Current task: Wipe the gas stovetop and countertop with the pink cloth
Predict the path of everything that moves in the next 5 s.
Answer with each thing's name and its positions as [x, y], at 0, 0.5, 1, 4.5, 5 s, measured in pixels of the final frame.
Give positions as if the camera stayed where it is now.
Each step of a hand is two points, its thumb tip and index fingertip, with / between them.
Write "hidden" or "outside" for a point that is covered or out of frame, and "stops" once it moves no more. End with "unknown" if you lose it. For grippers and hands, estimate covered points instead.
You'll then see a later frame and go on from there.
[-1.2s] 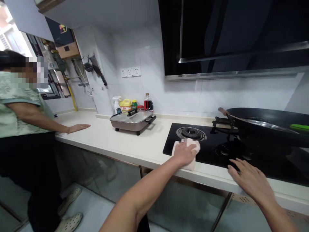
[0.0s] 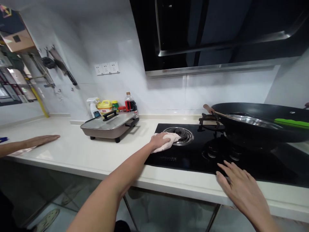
pink cloth: [166, 140] [163, 137] [188, 162] [168, 181] [131, 174]
left hand: [170, 139]/[169, 134] [165, 134]/[164, 131] [195, 166]/[192, 153] [172, 202]/[170, 172] [130, 189]/[129, 168]

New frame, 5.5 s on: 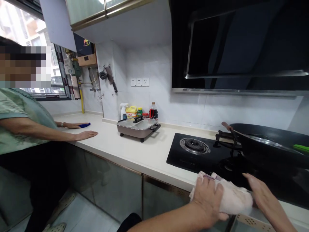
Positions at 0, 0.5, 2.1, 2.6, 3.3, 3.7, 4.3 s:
pink cloth: [225, 195] [222, 198] [278, 213] [188, 179] [243, 198] [243, 197] [240, 195]
left hand: [231, 223]/[221, 185] [222, 211]/[220, 191] [174, 163]/[173, 159] [175, 163]/[172, 158] [173, 162]/[172, 157] [172, 162]/[172, 157] [170, 162]/[171, 157]
right hand: [255, 186]/[244, 177] [223, 205]/[223, 191] [279, 221]/[281, 205] [186, 194]/[187, 174] [254, 216]/[240, 192] [256, 216]/[241, 192] [258, 215]/[240, 192]

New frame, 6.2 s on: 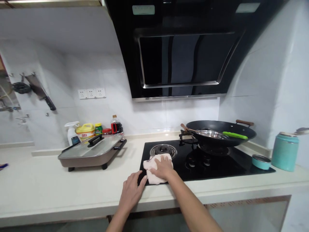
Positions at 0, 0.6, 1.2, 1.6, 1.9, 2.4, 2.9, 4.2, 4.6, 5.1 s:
pink cloth: [157, 168] [164, 177] [202, 178] [194, 179] [178, 179] [174, 167] [167, 163] [176, 179] [210, 181] [160, 191]
right hand: [149, 171]/[154, 161] [162, 180]/[161, 169] [201, 176]/[199, 166] [193, 179]/[192, 167] [177, 180]/[176, 168] [168, 167]/[171, 159] [162, 162]/[165, 153] [174, 182]/[172, 170] [205, 178]/[206, 169] [155, 196]/[155, 179]

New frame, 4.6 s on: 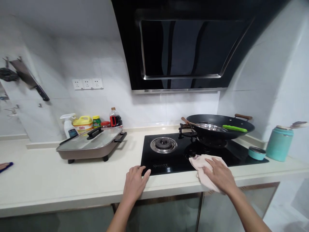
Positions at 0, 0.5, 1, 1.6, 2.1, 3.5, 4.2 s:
pink cloth: [208, 170] [162, 180] [178, 183] [212, 180] [160, 189] [155, 190] [163, 191]
left hand: [148, 171]/[146, 167] [147, 170]/[146, 168] [146, 169]/[145, 169] [148, 170]/[146, 169] [147, 171]/[146, 169] [147, 170]/[146, 170] [164, 205]/[162, 180]
right hand: [204, 168]/[205, 159] [157, 185]/[157, 169] [186, 199]/[178, 178] [214, 190]/[207, 173] [167, 192]/[167, 183] [159, 199]/[154, 180] [180, 171]/[177, 164]

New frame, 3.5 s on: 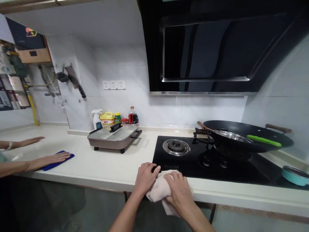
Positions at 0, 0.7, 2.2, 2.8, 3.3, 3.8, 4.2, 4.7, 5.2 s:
pink cloth: [164, 188] [172, 190] [116, 184] [166, 189] [182, 193] [120, 185] [118, 186] [180, 191] [120, 186]
left hand: [158, 167]/[157, 166] [172, 204]/[171, 179] [119, 193]/[121, 176] [172, 204]/[172, 181] [184, 200]/[187, 187] [122, 194]/[124, 177] [125, 195]/[124, 176] [185, 205]/[184, 183] [123, 195]/[124, 176]
right hand: [167, 197]/[164, 178] [192, 174]/[189, 168] [193, 173]/[191, 171] [193, 174]/[191, 172] [194, 174]/[191, 172] [193, 175]/[191, 171] stops

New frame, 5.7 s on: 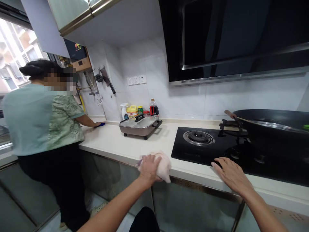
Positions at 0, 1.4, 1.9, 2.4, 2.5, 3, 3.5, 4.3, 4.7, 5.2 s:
pink cloth: [157, 166] [146, 165] [154, 151] [172, 139] [177, 140] [172, 161] [159, 147] [179, 137] [192, 150] [218, 167]
left hand: [162, 178]/[161, 158] [150, 176]/[150, 153] [164, 147]/[159, 141] [178, 134]/[177, 134] [182, 135]/[181, 135] [183, 163]/[181, 152] [167, 143]/[163, 138] [186, 134]/[183, 132] [206, 151]/[201, 144] [239, 176]/[231, 159]
right hand: [214, 165]/[214, 162] [214, 165]/[214, 161] [214, 165]/[214, 161] [213, 163]/[213, 160] [213, 163]/[214, 160] [215, 166]/[216, 161] [214, 170]/[215, 162] [215, 164]/[215, 160] [224, 160]/[223, 154] [227, 158]/[223, 157]

